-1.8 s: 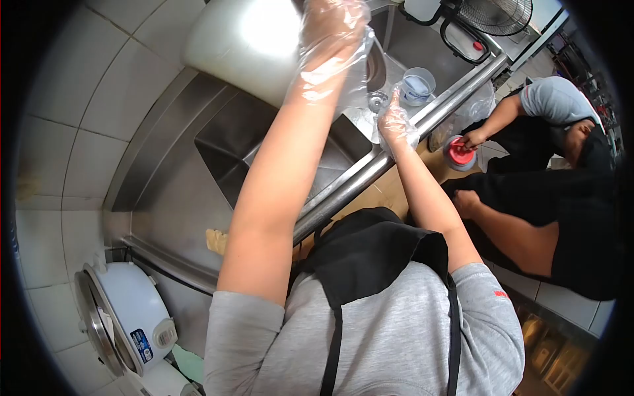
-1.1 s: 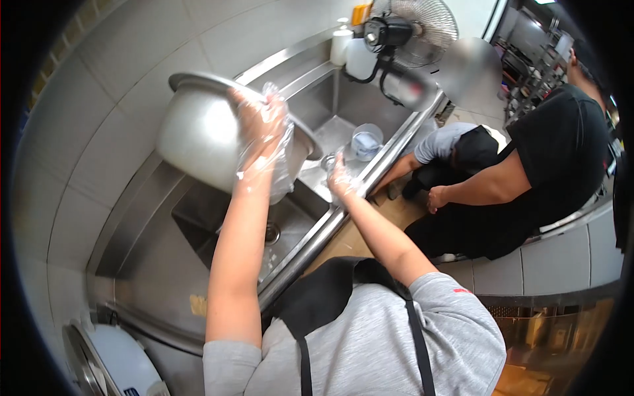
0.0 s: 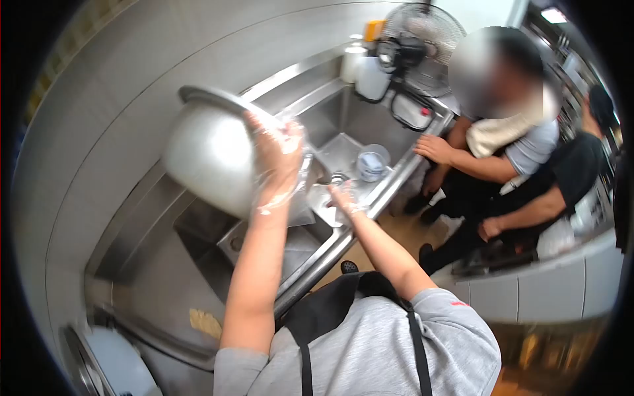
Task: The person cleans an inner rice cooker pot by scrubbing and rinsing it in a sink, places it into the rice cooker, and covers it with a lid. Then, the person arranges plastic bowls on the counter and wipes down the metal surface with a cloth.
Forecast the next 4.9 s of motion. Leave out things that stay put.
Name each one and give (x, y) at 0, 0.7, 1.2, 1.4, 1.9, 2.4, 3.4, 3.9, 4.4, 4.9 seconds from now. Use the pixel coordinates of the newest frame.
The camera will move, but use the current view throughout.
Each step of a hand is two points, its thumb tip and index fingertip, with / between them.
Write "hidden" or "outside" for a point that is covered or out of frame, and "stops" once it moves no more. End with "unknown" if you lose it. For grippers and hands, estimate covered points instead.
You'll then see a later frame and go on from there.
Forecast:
large metal inner rice cooker pot: (238, 153) (214, 209) (235, 230) (237, 237) (243, 231) (243, 231) (243, 231) (243, 231) (249, 227) (233, 184)
left hand: (290, 118)/(246, 110) (219, 210)/(184, 213) (235, 277)/(233, 274) (227, 283)/(242, 283) (241, 303)/(246, 295) (192, 352)/(206, 333) (186, 337)/(203, 327) (215, 315)/(231, 313) (213, 282)/(221, 281) (182, 199)/(180, 215)
right hand: (325, 189)/(348, 180) (333, 195)/(352, 186) (337, 198)/(343, 191) (343, 208)/(330, 206) (353, 245)/(339, 232) (343, 228)/(340, 214) (313, 230)/(344, 212) (329, 206)/(357, 192) (369, 119)/(375, 122) (260, 164)/(250, 157)

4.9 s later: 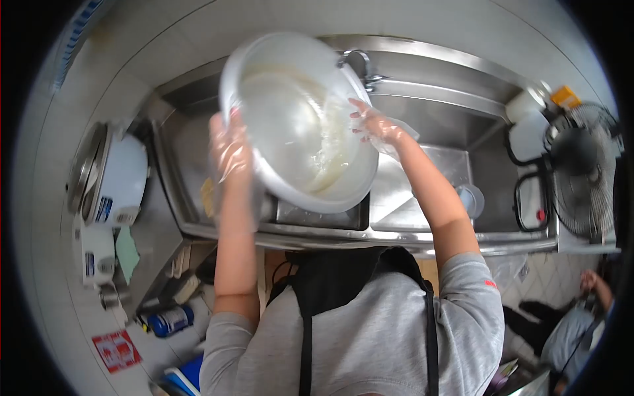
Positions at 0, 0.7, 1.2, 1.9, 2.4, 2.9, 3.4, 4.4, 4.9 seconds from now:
large metal inner rice cooker pot: (299, 123) (302, 107) (361, 98) (406, 91) (438, 88) (431, 80) (394, 83) (384, 94) (382, 92)
clear plastic measuring jug with blue label: (469, 202) (469, 202) (469, 202) (469, 202) (465, 202) (449, 189) (434, 171) (545, 212) (544, 203)
left hand: (233, 109)/(229, 118) (283, 52)/(277, 67) (446, 66)/(434, 69) (515, 112)/(503, 97) (474, 76)/(440, 49) (450, 64)/(418, 35) (448, 56)/(427, 37) (441, 62)/(426, 48) (437, 54)/(421, 40)
right hand: (350, 119)/(351, 105) (294, 138)/(285, 144) (427, 99)/(413, 98) (497, 156)/(495, 163) (451, 201)/(457, 205) (441, 202)/(444, 206) (444, 189)/(448, 186) (562, 226)/(558, 228) (569, 223)/(565, 225)

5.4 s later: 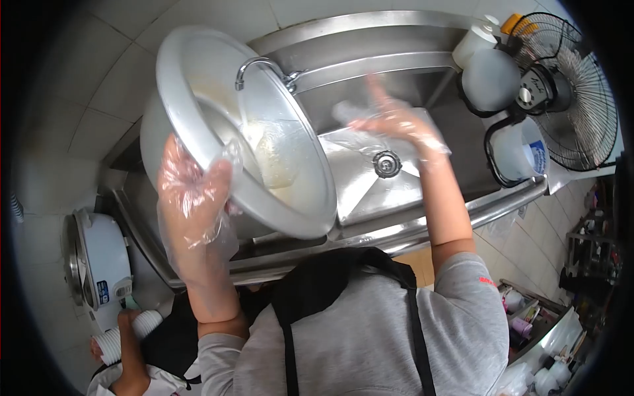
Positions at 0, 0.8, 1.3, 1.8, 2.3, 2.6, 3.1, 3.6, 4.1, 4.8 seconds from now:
large metal inner rice cooker pot: (238, 139) (155, 180) (168, 182) (323, 144) (372, 114) (250, 148) (244, 143) (226, 122) (211, 177) (171, 197)
left hand: (228, 150)/(207, 122) (164, 151)/(139, 156) (183, 140)/(180, 142) (441, 105)/(417, 101) (357, 89)/(316, 72) (172, 206)/(143, 196) (197, 192)/(178, 182) (214, 152)/(181, 146) (221, 182)/(187, 182) (207, 198)/(150, 186)
right hand: (359, 124)/(372, 77) (239, 177)/(239, 170) (284, 181)/(284, 168) (371, 152)/(359, 144) (420, 129)/(422, 131) (432, 165)/(433, 167) (397, 160)/(400, 149) (387, 168)/(391, 160) (389, 68)/(380, 74) (233, 147)/(236, 136)

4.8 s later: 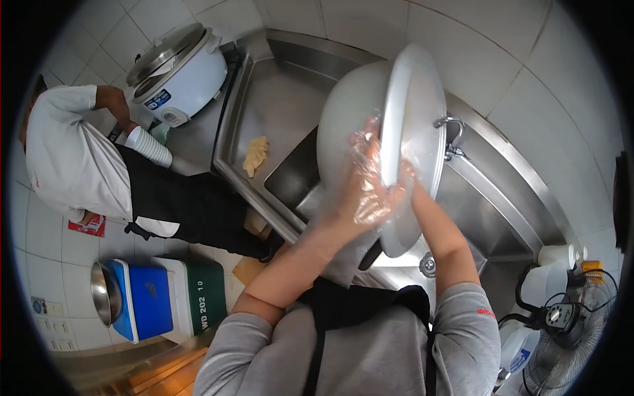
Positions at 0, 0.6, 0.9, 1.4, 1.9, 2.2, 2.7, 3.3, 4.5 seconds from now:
large metal inner rice cooker pot: (384, 147) (360, 140) (401, 173) (490, 235) (490, 231) (476, 226) (455, 201) (456, 210) (432, 218)
left hand: (402, 180)/(383, 121) (410, 177)/(383, 126) (462, 215)/(451, 160) (516, 301)/(534, 278) (520, 291)/(534, 270) (514, 286)/(528, 253) (500, 280)/(511, 240) (499, 279)/(510, 230) (478, 261)/(484, 206)
right hand: (382, 145)/(388, 140) (374, 197)/(379, 174) (415, 210)/(421, 193) (481, 262)/(478, 255) (510, 307)/(508, 298) (483, 302)/(498, 296) (478, 290)/(493, 278) (479, 283)/(492, 268) (472, 267)/(493, 249)

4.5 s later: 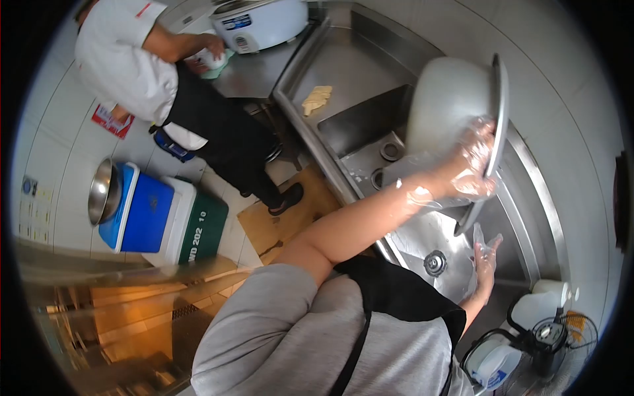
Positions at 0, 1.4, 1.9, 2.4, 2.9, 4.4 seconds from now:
large metal inner rice cooker pot: (458, 134) (372, 62) (362, 53) (358, 61) (339, 42) (326, 44)
chrome faucet handle: (480, 138) (480, 138) (480, 138) (480, 138) (486, 153) (487, 147)
left hand: (492, 183)/(498, 133) (433, 66)/(431, 53) (415, 39)/(414, 29) outside/(350, 2) outside outside
right hand: (477, 244)/(498, 238) (337, 128)/(328, 128) (345, 121)/(331, 125) (409, 133)/(391, 142) (493, 171)/(490, 170) (505, 135)/(509, 148)

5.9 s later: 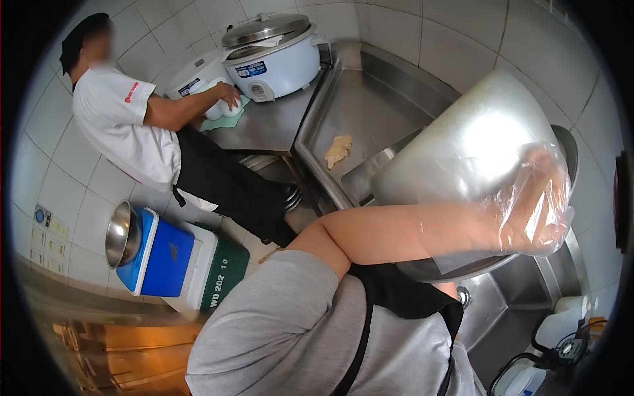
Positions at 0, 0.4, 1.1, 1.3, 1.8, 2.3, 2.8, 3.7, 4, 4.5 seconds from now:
large metal inner rice cooker pot: (475, 173) (469, 148) (431, 129) (421, 119) (433, 128) (413, 112) (222, 65) (155, 66) (173, 49) (193, 56)
left hand: (556, 221)/(555, 201) (554, 187)/(558, 165) (503, 130)/(492, 109) (479, 99)/(465, 87) (502, 117)/(495, 108) (464, 72)/(453, 63) (152, 28)/(157, 28) (109, 50)/(110, 51) (136, 38)/(133, 39) (161, 41)/(162, 41)
right hand: (460, 234)/(451, 230) (469, 232)/(462, 227) (473, 225)/(467, 221) (471, 217)/(464, 214) (443, 191)/(434, 191) (441, 174)/(432, 174) (377, 69)/(368, 64) (269, 62)/(284, 58) (261, 64)/(281, 59) (233, 90)/(258, 87)

